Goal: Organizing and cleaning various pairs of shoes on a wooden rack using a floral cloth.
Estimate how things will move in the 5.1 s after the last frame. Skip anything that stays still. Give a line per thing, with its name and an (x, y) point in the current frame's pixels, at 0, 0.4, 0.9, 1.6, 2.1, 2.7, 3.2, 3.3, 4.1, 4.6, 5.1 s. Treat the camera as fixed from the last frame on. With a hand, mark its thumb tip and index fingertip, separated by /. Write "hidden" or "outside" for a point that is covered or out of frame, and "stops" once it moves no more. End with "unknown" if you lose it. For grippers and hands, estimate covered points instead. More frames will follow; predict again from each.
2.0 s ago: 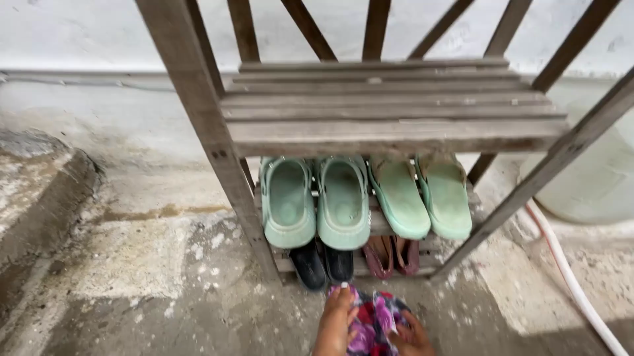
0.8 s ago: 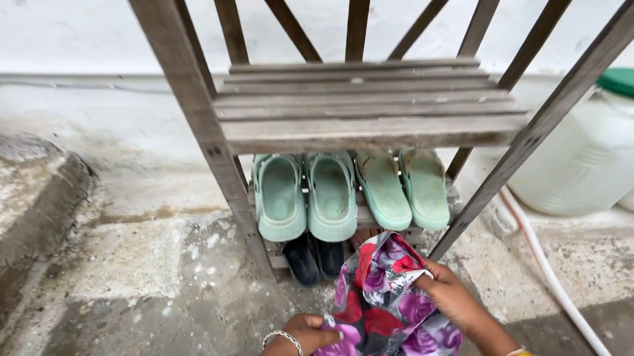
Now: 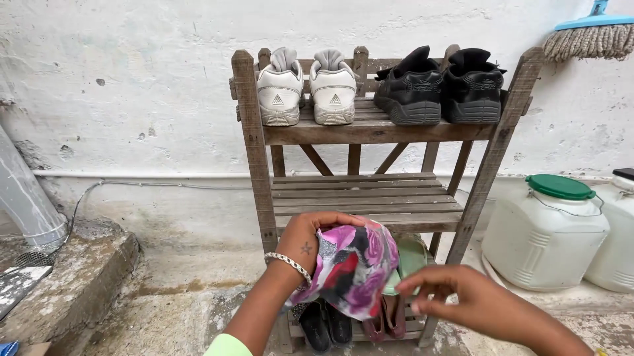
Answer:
floral cloth: (352, 267) (329, 298) (354, 286) (362, 278) (346, 257) (367, 269) (352, 267) (350, 268) (367, 250) (371, 198) (326, 107)
left hand: (343, 232)/(362, 225) (323, 231)/(343, 235) (297, 284)/(332, 290) (315, 287)/(353, 258) (332, 235)/(342, 240) (315, 219)/(339, 257) (341, 265)/(340, 220) (337, 269)/(327, 218) (327, 239)/(329, 227) (332, 189)/(328, 182) (292, 101)/(291, 98)
right hand: (415, 332)/(389, 307) (369, 310)/(361, 244) (383, 251)/(380, 242) (381, 240)/(382, 227) (352, 287)/(348, 262) (413, 240)/(398, 232) (428, 237)/(390, 233) (401, 245)/(419, 222) (392, 231)/(387, 229) (413, 192)/(407, 186) (348, 108)/(347, 105)

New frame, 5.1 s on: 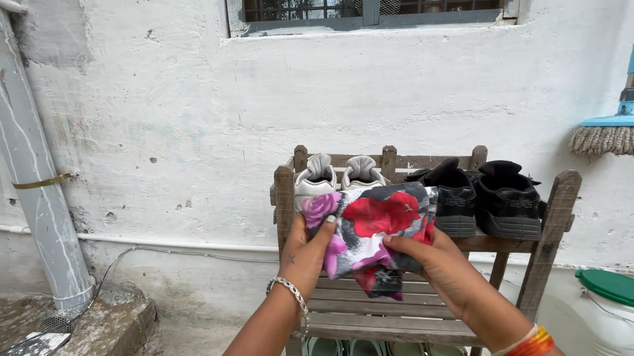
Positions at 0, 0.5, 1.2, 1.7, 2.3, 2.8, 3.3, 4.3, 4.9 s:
floral cloth: (371, 229) (341, 201) (370, 248) outside outside outside outside (506, 228) outside
white sneaker: (316, 180) (309, 171) (318, 205) outside outside outside hidden hidden hidden
white sneaker: (363, 175) (356, 169) (375, 199) outside outside outside hidden hidden hidden
black strap shoe: (448, 198) (448, 198) (448, 198) (448, 198) (448, 198) (448, 198) (448, 198) (459, 166) (482, 244)
black strap shoe: (506, 202) (506, 202) (506, 202) (506, 202) (506, 202) (506, 202) (506, 202) (516, 167) (575, 250)
left hand: (337, 223)/(335, 216) (323, 216)/(314, 179) (340, 253)/(332, 239) outside unknown
right hand: (396, 235)/(392, 226) (347, 211)/(363, 194) (386, 260)/(385, 232) outside unknown

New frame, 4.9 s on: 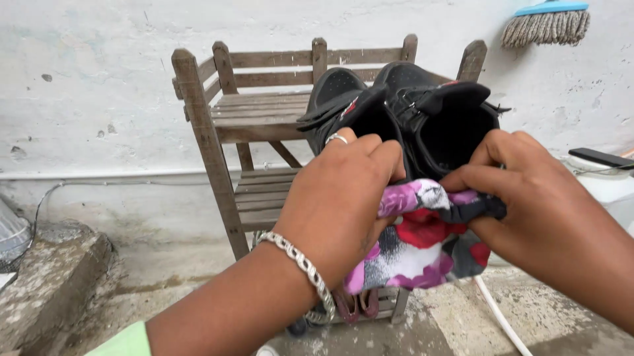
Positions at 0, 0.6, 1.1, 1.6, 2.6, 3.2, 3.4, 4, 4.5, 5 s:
floral cloth: (421, 237) outside outside outside (294, 138) (281, 97) (283, 99) (296, 24) (226, 38) (250, 6)
black strap shoe: (352, 114) (353, 341) outside outside hidden hidden hidden hidden hidden hidden
black strap shoe: (441, 119) outside outside outside hidden hidden hidden hidden hidden hidden
left hand: (394, 210)/(391, 178) outside outside outside (265, 109)/(281, 128) (239, 108)/(245, 70) (259, 110)/(259, 33) (238, 42)/(254, 20) (191, 41)/(189, 10) (233, 34)/(240, 2)
right hand: (482, 219)/(453, 185) outside unknown

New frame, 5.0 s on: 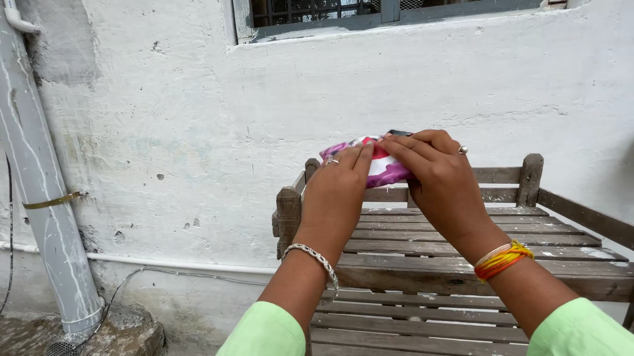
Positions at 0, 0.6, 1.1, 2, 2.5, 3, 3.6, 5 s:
floral cloth: (376, 161) (423, 245) (520, 275) (440, 227) (430, 251) (431, 263) (520, 200) (528, 213)
left hand: (351, 183)/(363, 153) (392, 234)/(408, 222) (496, 277)/(476, 233) (401, 216)/(416, 202) (399, 241)/(415, 234) (411, 285)/(418, 275) (480, 141)/(508, 127) (501, 199)/(510, 197)
right hand: (398, 178)/(376, 153) (463, 261)/(422, 246) (546, 245)/(529, 229) (487, 233)/(448, 200) (456, 262)/(435, 256) (460, 282)/(439, 270) (525, 255)/(513, 227) (524, 225)/(524, 196)

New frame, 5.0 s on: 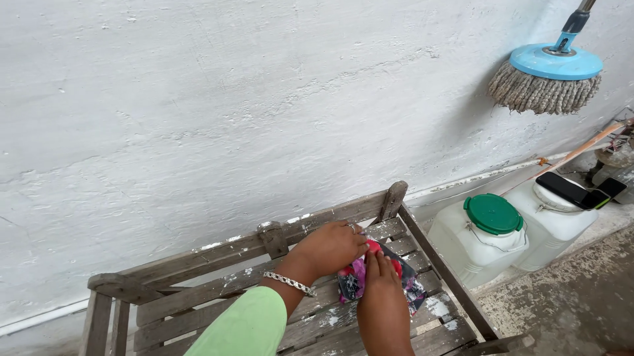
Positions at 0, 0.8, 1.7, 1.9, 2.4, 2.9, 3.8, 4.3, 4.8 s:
floral cloth: (378, 277) (263, 316) (210, 310) (201, 324) (194, 331) (151, 354) outside outside (228, 341)
left hand: (355, 258)/(364, 250) (248, 296)/(251, 294) (182, 326)/(188, 308) (172, 329)/(176, 311) (168, 341)/(165, 338) outside/(161, 352) outside unknown
right hand: (374, 291)/(376, 250) (282, 335)/(271, 290) (223, 311)/(192, 293) (216, 319)/(169, 309) (197, 329)/(148, 325) (154, 328)/outside (191, 355)/outside outside (321, 339)/(305, 334)

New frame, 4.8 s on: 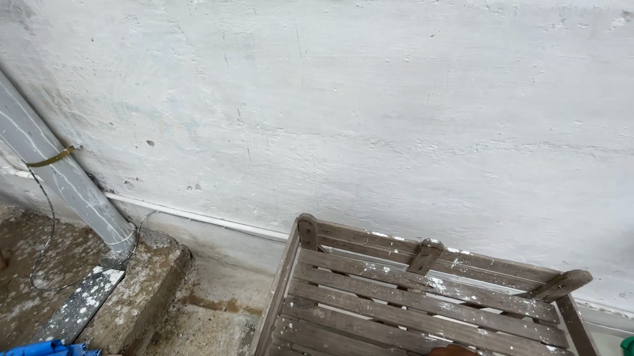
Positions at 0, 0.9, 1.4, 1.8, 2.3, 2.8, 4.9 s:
floral cloth: (375, 309) (323, 238) (277, 266) (261, 282) (259, 294) (243, 328) outside
right hand: outside/(412, 344) (348, 254)/(339, 224) (299, 281)/(290, 254) (282, 307)/(273, 288) (277, 315)/(269, 289) (268, 339)/(262, 312) outside

